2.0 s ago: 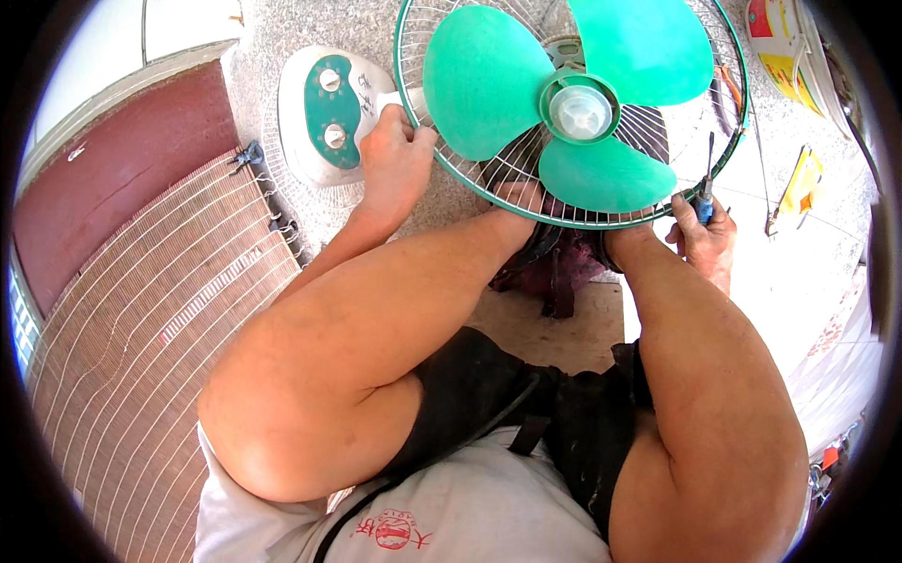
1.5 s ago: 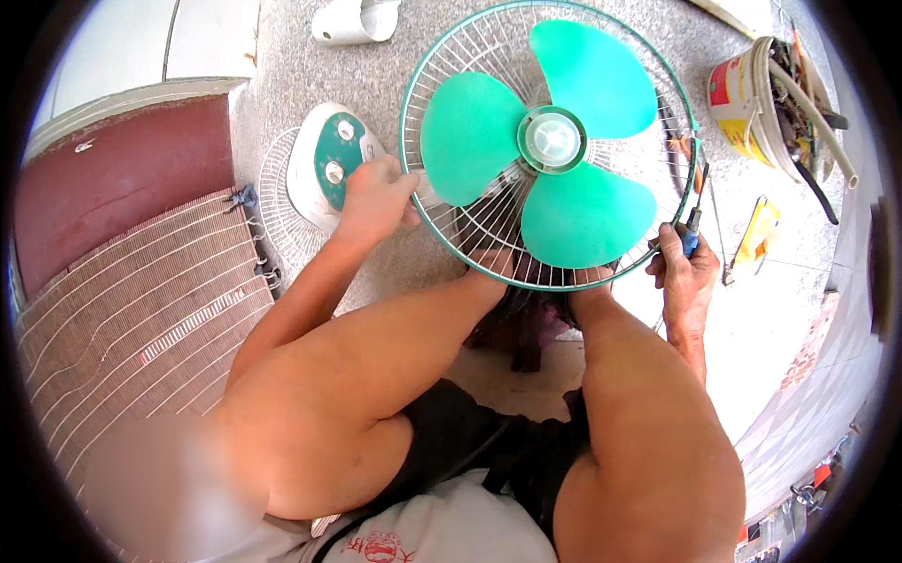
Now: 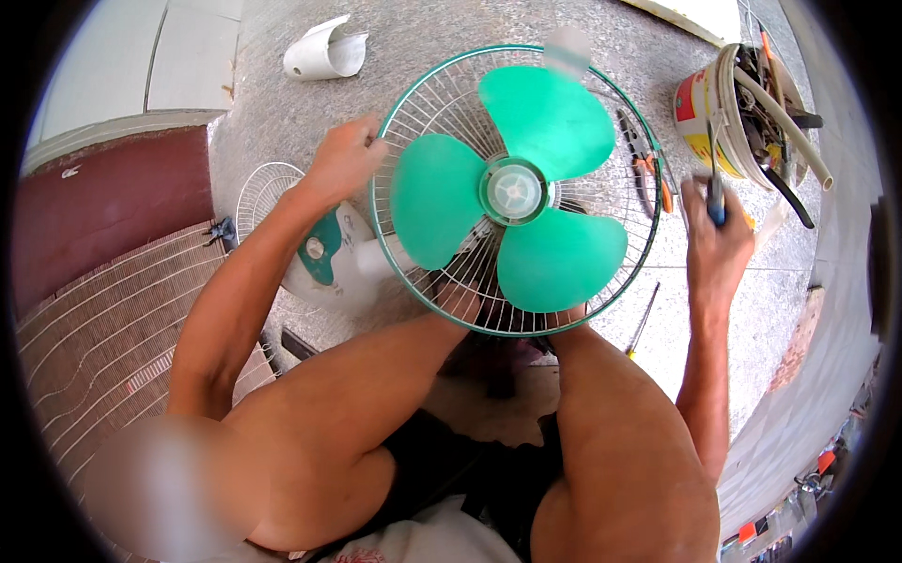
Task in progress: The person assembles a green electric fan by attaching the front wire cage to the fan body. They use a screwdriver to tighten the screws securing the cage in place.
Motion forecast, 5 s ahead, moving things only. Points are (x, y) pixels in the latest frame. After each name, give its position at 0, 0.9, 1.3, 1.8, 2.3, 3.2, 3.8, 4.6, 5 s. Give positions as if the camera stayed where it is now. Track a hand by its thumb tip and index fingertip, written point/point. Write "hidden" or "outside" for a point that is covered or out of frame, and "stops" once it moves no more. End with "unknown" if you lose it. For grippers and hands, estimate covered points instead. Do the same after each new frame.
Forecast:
green-bladed table fan: (502, 196) (497, 202) (497, 204) (495, 205) (495, 203) (478, 195) (378, 130) (324, 177) (169, 293)
blue and yellow handled screwdriver: (715, 187) (546, 19) (547, 21) (536, 18) (531, 21) (658, 134) hidden (242, 270) (196, 318)
left hand: (379, 144)/(368, 145) (370, 144)/(364, 142) (427, 73)/(422, 72) (413, 73)/(404, 70) (398, 71)/(399, 66) (362, 84)/(355, 78) (217, 36)/(208, 36) (244, 119)/(239, 118) (243, 140)/(245, 131)
right hand: (690, 177)/(696, 184) (531, 51)/(543, 55) (538, 48)/(551, 58) (533, 47)/(545, 50) (526, 42)/(541, 39) (627, 138)/(632, 140) unknown

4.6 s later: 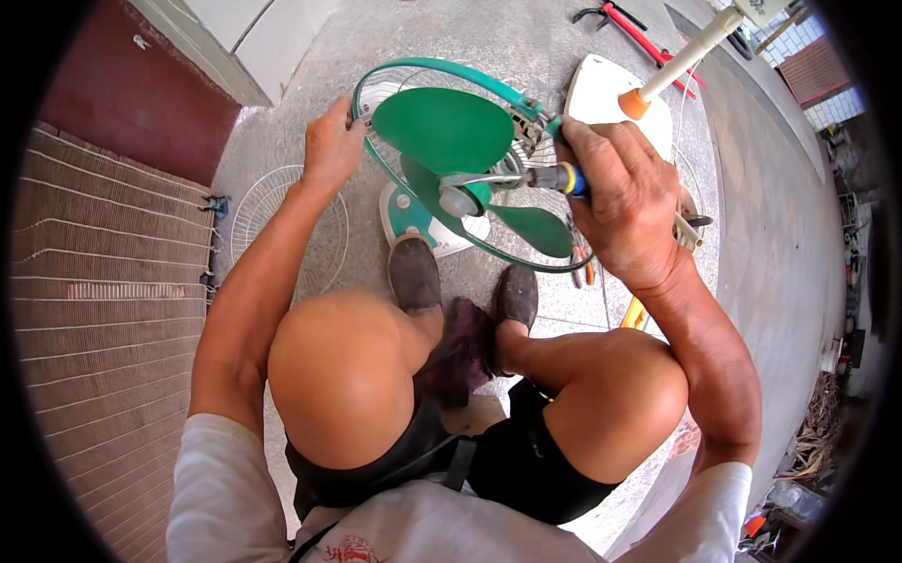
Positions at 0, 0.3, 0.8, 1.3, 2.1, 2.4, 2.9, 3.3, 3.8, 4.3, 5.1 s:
green-bladed table fan: (467, 180) (392, 175) (399, 187) (423, 202) (436, 215) (436, 216) (430, 212) (431, 210) (441, 204) (438, 206) (435, 211)
blue and yellow handled screwdriver: (550, 177) (421, 197) (428, 180) (442, 189) (481, 255) (482, 263) (484, 288) (485, 287) (534, 263) (532, 209) (528, 215)
left hand: (358, 119)/(352, 116) (331, 134)/(331, 129) (370, 161)/(395, 166) (361, 103)/(418, 125) (435, 132)/(440, 134) (428, 133)/(435, 137) (399, 145)/(417, 154) (398, 148)/(418, 147) (398, 135)/(409, 138) stops
right hand: (573, 163)/(566, 127) (465, 180)/(450, 141) (473, 172)/(460, 135) (473, 181)/(458, 140) (495, 251)/(477, 199) (497, 259)/(479, 206) (496, 267)/(476, 222) (491, 267)/(476, 225) (504, 257)/(515, 208) (530, 238)/(538, 203) (529, 246)/(538, 206)

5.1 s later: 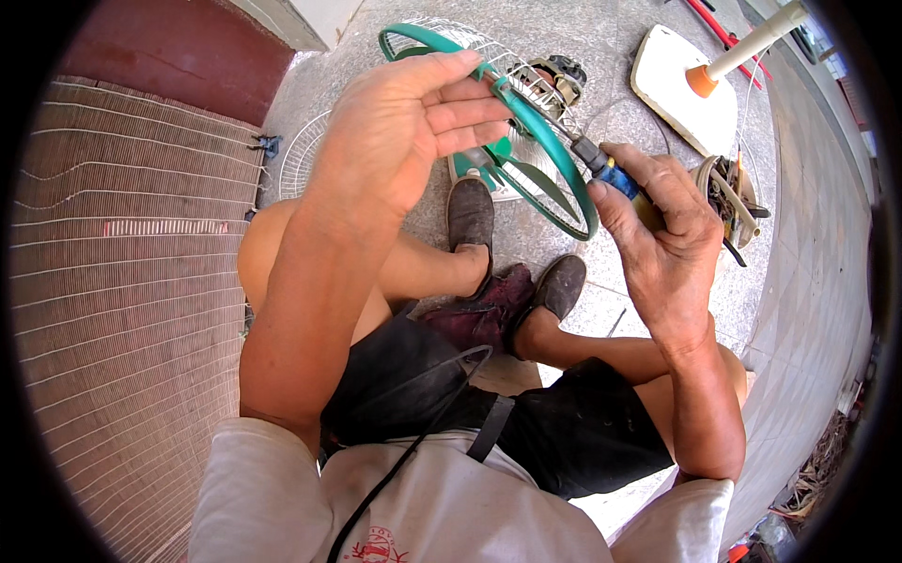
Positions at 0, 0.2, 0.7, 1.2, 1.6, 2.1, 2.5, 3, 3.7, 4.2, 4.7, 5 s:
right hand: (595, 194)/(608, 153) (594, 193)/(607, 152) (589, 193)/(604, 168) (595, 191)/(616, 157) (602, 187)/(623, 151) (592, 196)/(618, 170) (610, 192)/(620, 165) (609, 185)/(625, 154) (607, 168)/(588, 180) (591, 188)/(619, 185) (591, 174)/(607, 180) (604, 170)/(605, 179)

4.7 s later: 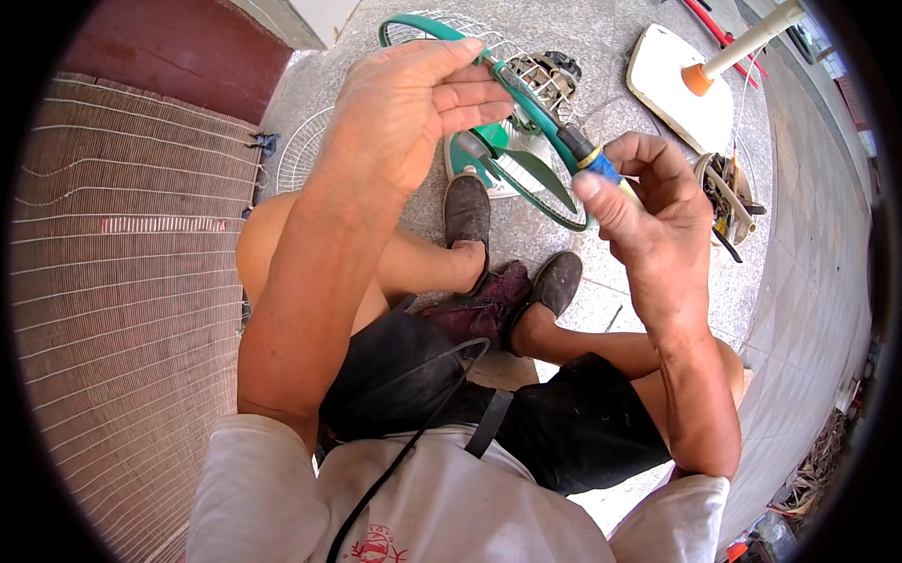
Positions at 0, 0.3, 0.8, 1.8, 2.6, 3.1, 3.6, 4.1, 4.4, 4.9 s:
blue and yellow handled screwdriver: (585, 152) (586, 146) (577, 148) (588, 147) (589, 152) (604, 147) (584, 137) (582, 150) stops
right hand: (586, 167)/(602, 173) (599, 162)/(601, 172) (587, 165)/(588, 178) (593, 164)/(601, 162) (586, 158)/(602, 152) (594, 157)/(611, 128) (587, 158)/(600, 133) (583, 158)/(581, 151) (581, 165)/(589, 150) (576, 171)/(599, 165)

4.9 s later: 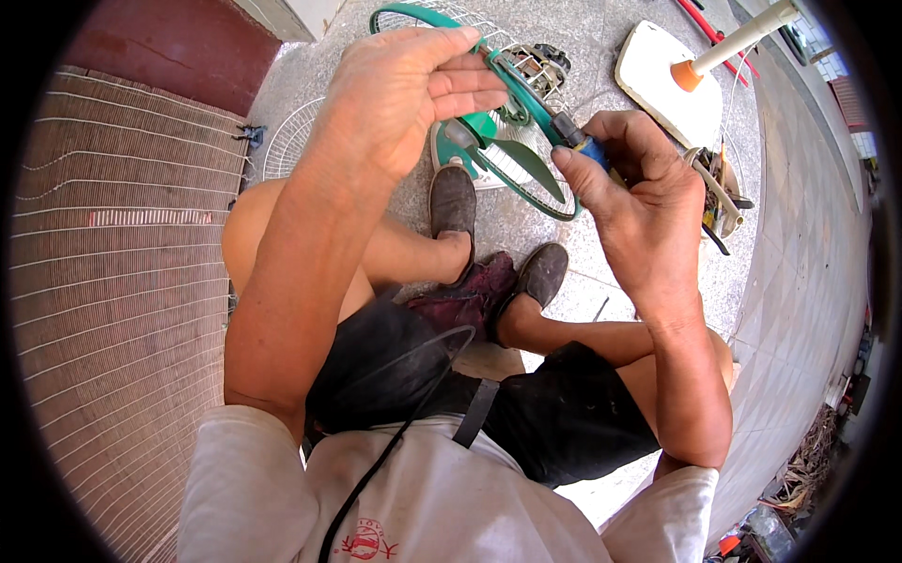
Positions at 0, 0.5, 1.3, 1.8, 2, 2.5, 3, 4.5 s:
blue and yellow handled screwdriver: (574, 137) (574, 135) (569, 132) (577, 127) (573, 131) (576, 132) (577, 130) (625, 120)
right hand: (562, 155)/(584, 150) (564, 151)/(587, 125) (568, 148)/(576, 147) (566, 148)/(591, 121) (565, 145)/(582, 135) (563, 157)/(590, 138) (567, 148)/(594, 119) (611, 129)/(612, 137)

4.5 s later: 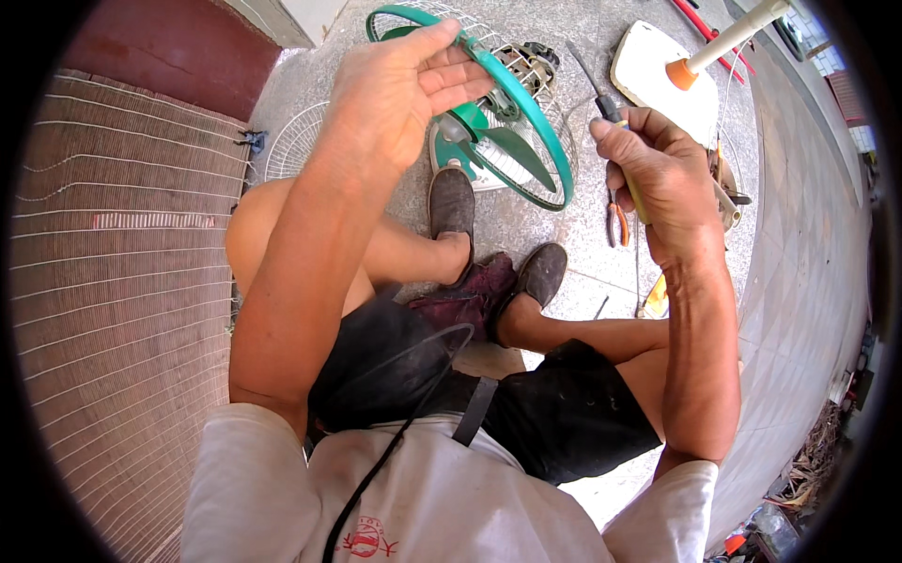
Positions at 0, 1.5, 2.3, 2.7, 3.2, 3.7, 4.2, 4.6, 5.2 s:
green-bladed table fan: (479, 121) (467, 113) (477, 118) (459, 114) (446, 107) (441, 105) (442, 104) (456, 112) (456, 112)
blue and yellow handled screwdriver: (612, 115) (652, 118) (617, 107) (611, 120) (586, 132) (585, 133) (573, 141) (659, 134) (648, 197)
left hand: (450, 20)/(467, 36) (470, 82)/(466, 88) (384, 36)/(381, 28) (380, 34)/(374, 30) (385, 21)/(389, 5) (381, 23)/(391, 3) (376, 20)/(380, 10) (349, 104)/(342, 91) (404, 24)/(422, 43)
right hand: (598, 124)/(600, 133) (631, 136)/(636, 121) (589, 121)/(593, 122) (568, 130)/(584, 119) (546, 145)/(577, 134) (549, 146)/(575, 123) (542, 147)/(563, 123) (619, 140)/(626, 140) (605, 165)/(610, 171)

